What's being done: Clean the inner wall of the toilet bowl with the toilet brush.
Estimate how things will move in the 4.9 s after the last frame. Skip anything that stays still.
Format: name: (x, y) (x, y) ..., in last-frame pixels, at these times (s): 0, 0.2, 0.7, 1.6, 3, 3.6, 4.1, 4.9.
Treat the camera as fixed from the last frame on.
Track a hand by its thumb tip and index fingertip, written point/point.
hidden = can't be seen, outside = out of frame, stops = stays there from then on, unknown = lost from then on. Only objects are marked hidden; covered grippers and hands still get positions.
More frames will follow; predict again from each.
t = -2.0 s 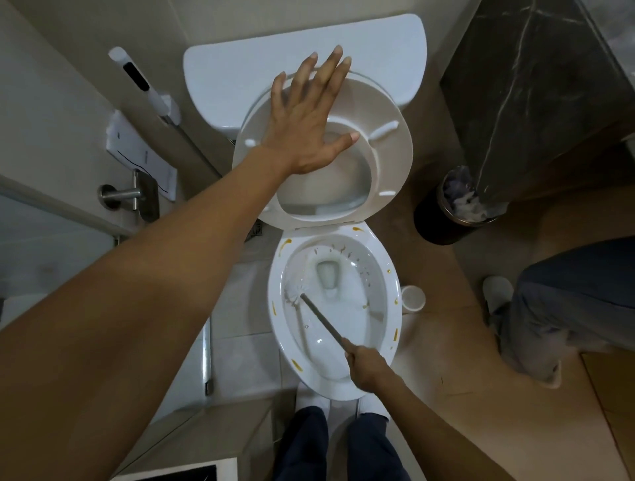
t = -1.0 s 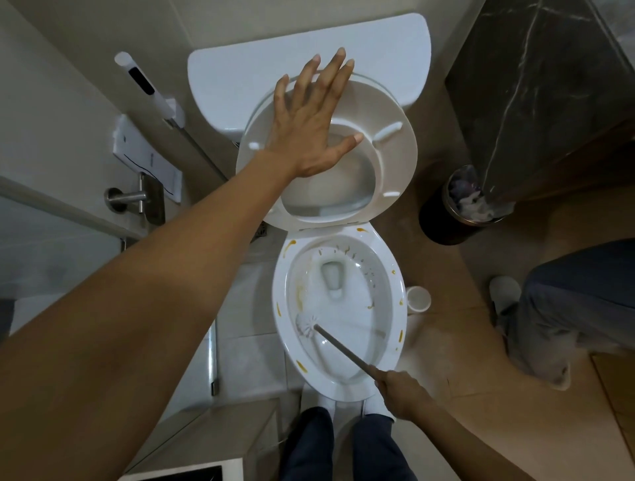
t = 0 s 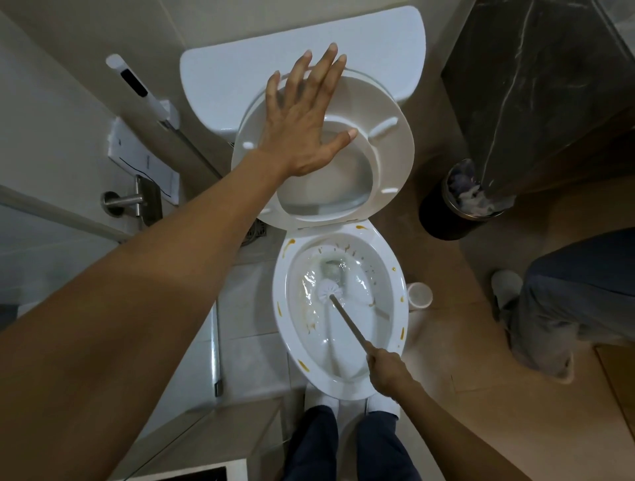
toilet brush with metal handle and white bristles: (348, 320) (355, 351) (338, 342) (345, 343) (337, 318) (337, 287) (364, 286) (335, 328)
right hand: (371, 355)/(367, 347) (389, 387)/(377, 365) (377, 373)/(364, 361) (384, 364)/(374, 358) (375, 343)/(364, 333) (360, 320)/(351, 311) (377, 320)/(372, 311) (364, 356)/(356, 347)

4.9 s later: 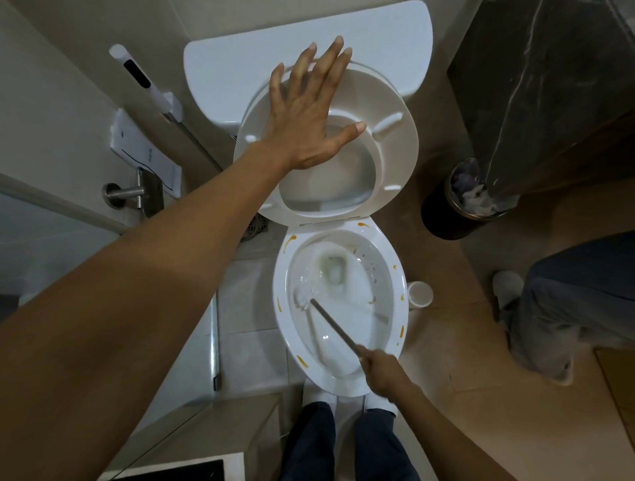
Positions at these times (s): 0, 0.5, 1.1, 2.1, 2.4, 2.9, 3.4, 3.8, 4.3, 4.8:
toilet brush with metal handle and white bristles: (334, 325) (331, 304) (339, 328) (359, 336) (365, 360) (380, 359) (389, 351) (392, 352) (392, 311) (393, 307)
right hand: (363, 353)/(355, 344) (354, 332)/(349, 328) (361, 358)/(358, 349) (379, 367)/(375, 360) (391, 395)/(383, 388) (411, 397)/(405, 385) (414, 389)/(410, 378) (419, 388)/(412, 377) (414, 341)/(405, 336) (415, 337)/(407, 331)

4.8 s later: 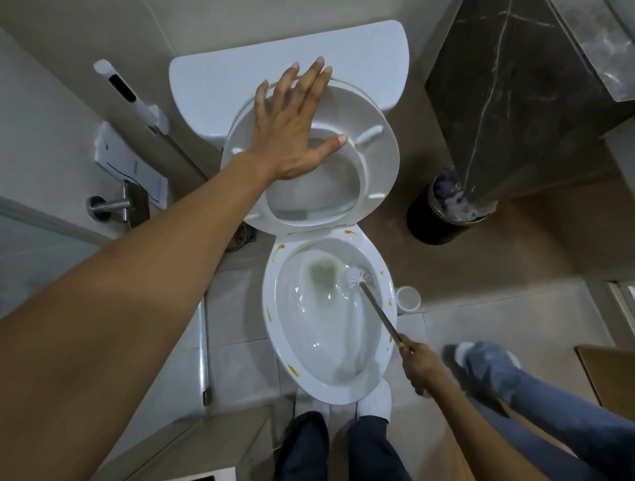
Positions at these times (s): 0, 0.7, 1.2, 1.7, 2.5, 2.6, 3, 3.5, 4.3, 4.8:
toilet brush with metal handle and white bristles: (380, 311) (350, 285) (341, 280) (331, 282) (345, 281) (330, 284) (337, 281) (332, 282) (347, 298) (341, 295)
left hand: (344, 137)/(326, 70) (343, 136)/(325, 69) (343, 137)/(326, 69) (343, 136)/(324, 69) (331, 114)/(326, 65) (337, 110)/(334, 59) (327, 134)/(327, 74) (328, 141)/(322, 77) stops
right hand: (403, 340)/(395, 335) (370, 305)/(365, 300) (364, 307)/(358, 300) (355, 310)/(350, 302) (364, 309)/(360, 302) (354, 311)/(348, 304) (360, 307)/(354, 301) (359, 307)/(352, 297) (363, 325)/(360, 318) (357, 321)/(354, 313)

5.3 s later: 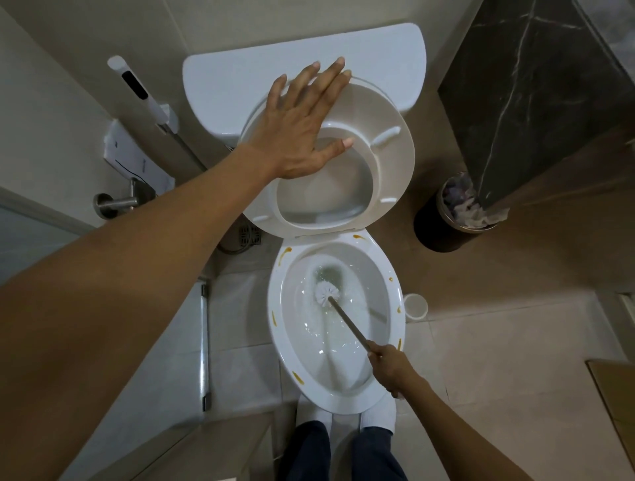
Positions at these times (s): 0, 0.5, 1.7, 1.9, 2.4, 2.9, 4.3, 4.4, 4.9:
toilet brush with metal handle and white bristles: (348, 321) (352, 329) (366, 316) (368, 304) (368, 299) (346, 293) (327, 308) (328, 325) (327, 330)
right hand: (371, 350)/(367, 346) (373, 358)/(370, 356) (392, 341)/(386, 337) (394, 328)/(387, 323) (390, 325)/(382, 320) (369, 317)/(368, 318) (350, 335)/(346, 330) (354, 357)/(350, 346) (355, 356)/(350, 347)

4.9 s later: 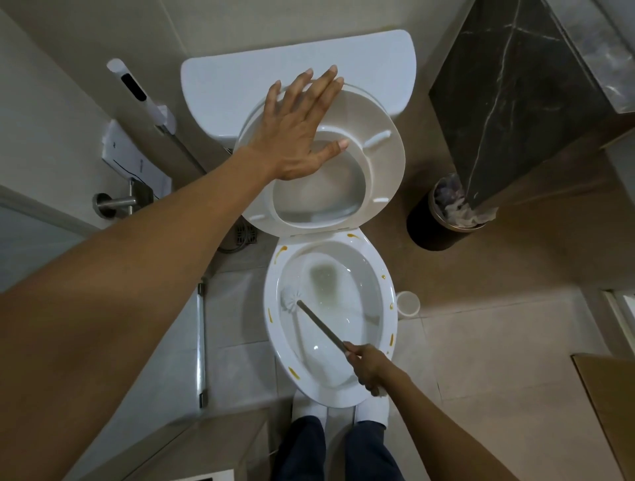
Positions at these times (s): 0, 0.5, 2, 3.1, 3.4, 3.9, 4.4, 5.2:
toilet brush with metal handle and white bristles: (321, 325) (364, 351) (380, 321) (358, 293) (371, 339) (368, 308) (366, 308) (378, 339)
left hand: (344, 142)/(336, 80) (345, 142)/(335, 80) (345, 140)/(335, 80) (345, 139)/(335, 78) (345, 140)/(335, 80) (345, 141)/(335, 79) (345, 140)/(335, 80) (375, 129)/(372, 81)
right hand: (348, 349)/(343, 342) (389, 373)/(389, 375) (400, 353)/(392, 341) (375, 322)/(369, 315) (393, 368)/(386, 360) (387, 332)/(383, 329) (385, 333)/(380, 329) (401, 369)/(412, 351)

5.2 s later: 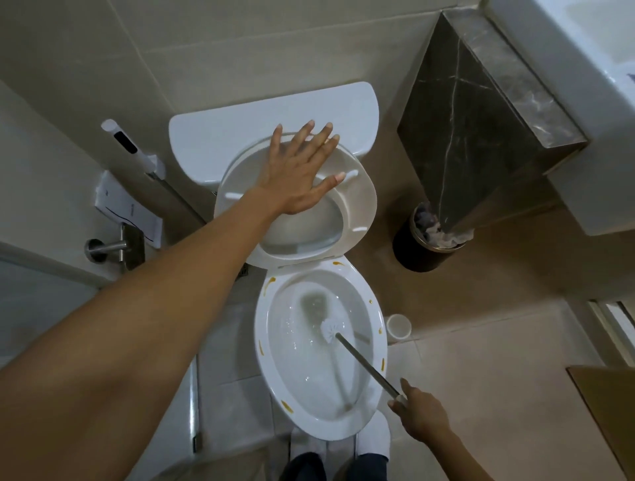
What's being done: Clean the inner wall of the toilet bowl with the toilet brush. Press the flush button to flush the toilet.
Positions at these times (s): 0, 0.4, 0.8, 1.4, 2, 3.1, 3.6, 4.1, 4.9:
toilet brush with metal handle and white bristles: (366, 365) (373, 363) (410, 358) (440, 341) (420, 356) (417, 325) (419, 331) stops
left hand: (340, 173)/(336, 132) (345, 176)/(343, 136) (352, 175)/(346, 137) (370, 187)/(366, 149) (367, 190)/(357, 155) (380, 195)/(364, 157) (387, 189)/(373, 145) (285, 276)/(249, 235) (109, 276)/(75, 251)
right hand: (389, 395)/(400, 376) (408, 407)/(416, 384) (463, 419)/(473, 387) (465, 379)/(484, 377) (435, 377)/(447, 390) (435, 317)/(453, 299) (450, 310)/(470, 289) (445, 273)/(454, 239) (247, 210)/(241, 167)

